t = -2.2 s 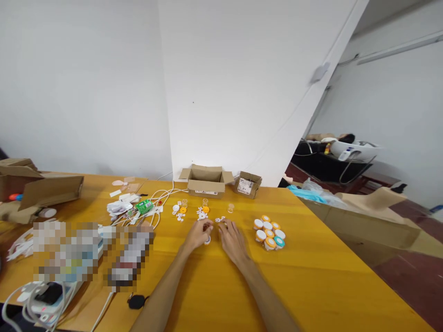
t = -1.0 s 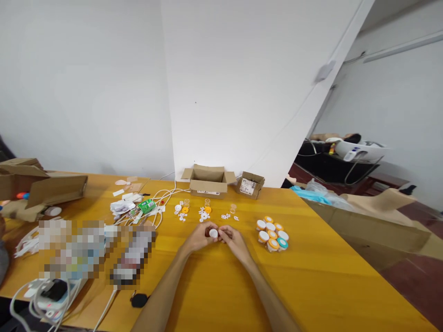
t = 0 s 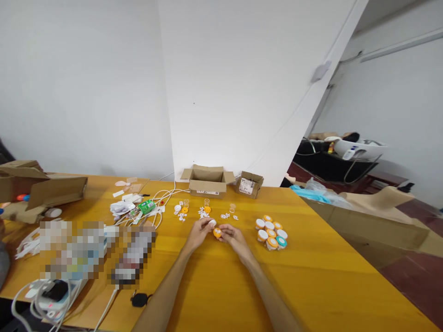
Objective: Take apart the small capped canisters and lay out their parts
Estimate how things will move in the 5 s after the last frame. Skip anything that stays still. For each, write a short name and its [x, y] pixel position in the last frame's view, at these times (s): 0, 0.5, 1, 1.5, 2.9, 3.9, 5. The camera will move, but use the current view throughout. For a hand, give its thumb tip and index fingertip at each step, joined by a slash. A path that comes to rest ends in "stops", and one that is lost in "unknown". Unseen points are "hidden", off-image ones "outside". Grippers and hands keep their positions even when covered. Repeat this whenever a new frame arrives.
orange canister cap: [217, 233] [225, 228] [224, 236] [227, 231] [227, 234] [227, 234] [224, 230]
round white lid: [213, 223] [213, 224] [218, 224] [223, 220] stops
small white plastic disc: [217, 231] [225, 227] [224, 234] [227, 229] hidden hidden hidden
left hand: [216, 224]/[216, 224] [215, 223]/[216, 225] [218, 224]/[222, 225] [221, 224]/[229, 222] [220, 235]/[226, 233] [221, 235]/[227, 234] [224, 233]/[229, 230]
right hand: [219, 231]/[217, 230] [224, 226]/[225, 226] [223, 236]/[222, 233] [225, 232]/[225, 229] [226, 233]/[222, 231] [225, 230]/[222, 230] [227, 229]/[224, 227]

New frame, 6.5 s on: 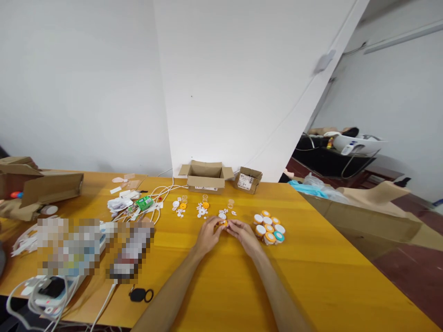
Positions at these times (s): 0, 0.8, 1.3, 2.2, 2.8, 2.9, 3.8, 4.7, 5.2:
small white plastic disc: [225, 223] [231, 224] [232, 223] [236, 219] [235, 218] [234, 217] hidden hidden hidden
left hand: [223, 225]/[226, 223] [223, 219]/[226, 225] [222, 215]/[226, 222] [221, 230]/[224, 230] [221, 230]/[223, 232] [221, 230]/[223, 233] [222, 225]/[226, 226] [222, 225]/[223, 228] [220, 225]/[222, 229]
right hand: [228, 223]/[227, 222] [229, 222]/[231, 222] [230, 222]/[232, 222] [235, 217]/[236, 219] [232, 215]/[235, 220] [232, 213]/[234, 219] [225, 220]/[223, 224] [223, 222]/[223, 223] [228, 219]/[228, 221]

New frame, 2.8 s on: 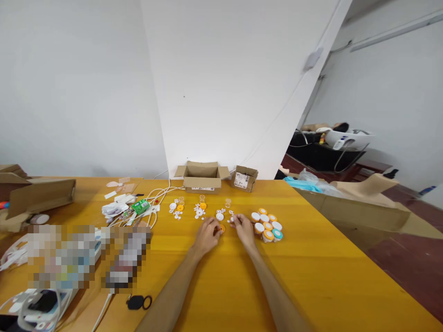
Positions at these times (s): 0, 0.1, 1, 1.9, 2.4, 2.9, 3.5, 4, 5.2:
left hand: [220, 231]/[222, 233] [219, 231]/[222, 233] [220, 226]/[224, 226] [220, 226]/[222, 229] [218, 226]/[221, 229] [218, 224]/[221, 227] [218, 222]/[223, 227] [218, 223]/[224, 228] [223, 227]/[228, 222]
right hand: [229, 215]/[233, 220] [230, 213]/[232, 218] [223, 221]/[221, 225] [221, 223]/[221, 223] [226, 220]/[227, 221] [226, 222]/[226, 224] [221, 223]/[218, 225] [223, 224]/[218, 226] [229, 221]/[222, 220]

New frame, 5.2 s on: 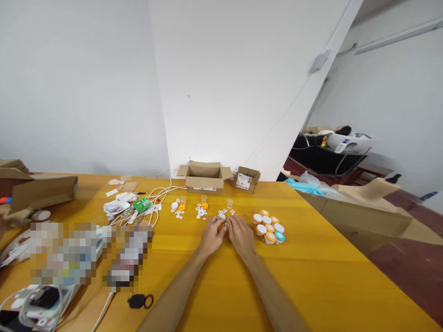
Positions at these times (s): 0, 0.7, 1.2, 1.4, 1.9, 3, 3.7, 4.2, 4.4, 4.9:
orange canister cap: [222, 226] [222, 226] [225, 223] hidden hidden hidden [222, 213] stops
orange canister cap with white top: [258, 218] [258, 218] [258, 218] [258, 218] [258, 218] hidden hidden [219, 231] stops
left hand: [225, 227]/[229, 223] [221, 230]/[226, 220] [224, 228]/[227, 215] [229, 226]/[227, 210] [236, 214]/[237, 207] [231, 211]/[235, 203] [230, 240]/[237, 237] [217, 237]/[219, 229] [219, 235]/[218, 229] [215, 230]/[214, 232]
right hand: [231, 221]/[223, 220] [238, 220]/[229, 217] [237, 221]/[228, 211] [239, 217]/[231, 212] [241, 214]/[234, 212] [245, 217]/[240, 210] [249, 222]/[245, 222] [212, 231]/[212, 230] stops

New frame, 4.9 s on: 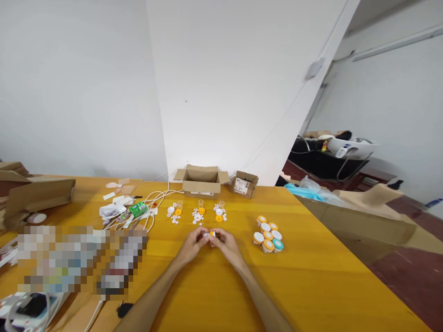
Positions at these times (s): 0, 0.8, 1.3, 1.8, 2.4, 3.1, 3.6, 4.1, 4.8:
orange canister cap with white top: [213, 235] [212, 234] [211, 235] [211, 235] [210, 236] [211, 237] [209, 240] [209, 240] [202, 246]
clear plastic canister cup: [207, 235] [205, 233] [205, 234] [206, 234] [205, 235] [205, 235] [204, 237] [199, 231] [204, 227]
left hand: [210, 236]/[210, 238] [205, 230]/[207, 228] [203, 227]/[205, 233] [205, 228]/[203, 240] [203, 228]/[205, 234] [205, 231]/[207, 233] [205, 229]/[202, 242] [199, 223]/[199, 236] [203, 227]/[201, 227]
right hand: [209, 237]/[208, 235] [207, 238]/[207, 231] [206, 239]/[207, 231] [207, 239]/[208, 232] [205, 241]/[207, 233] [204, 242]/[209, 236] [202, 244]/[206, 239] [203, 243]/[204, 235] [200, 250]/[201, 237]

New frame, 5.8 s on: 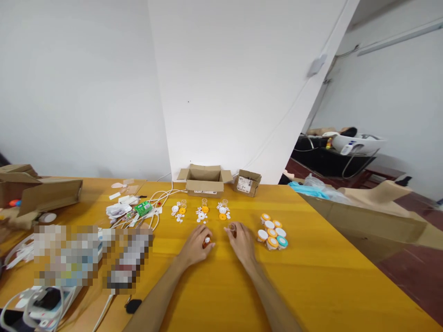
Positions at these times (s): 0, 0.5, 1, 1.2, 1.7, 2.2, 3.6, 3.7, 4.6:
clear plastic canister cup: [233, 228] [238, 226] [240, 222] [239, 217] [239, 210] [240, 204] stops
white plastic gear insert: [207, 240] [207, 240] [208, 239] [208, 238] [208, 237] [208, 238] [202, 225] [203, 226] [214, 234]
left hand: [212, 245]/[213, 242] [211, 246]/[211, 243] [214, 246]/[213, 243] [213, 243]/[213, 242] [210, 240]/[210, 242] [210, 240]/[211, 242] [205, 224]/[208, 226] [205, 225]/[208, 224] [216, 236]/[218, 231]
right hand: [226, 228]/[228, 230] [234, 229]/[235, 226] [236, 222]/[237, 221] [237, 217]/[236, 213] [242, 210]/[239, 207] [233, 212]/[237, 203] [207, 249]/[202, 242] [204, 251]/[201, 244] [218, 231]/[214, 243]

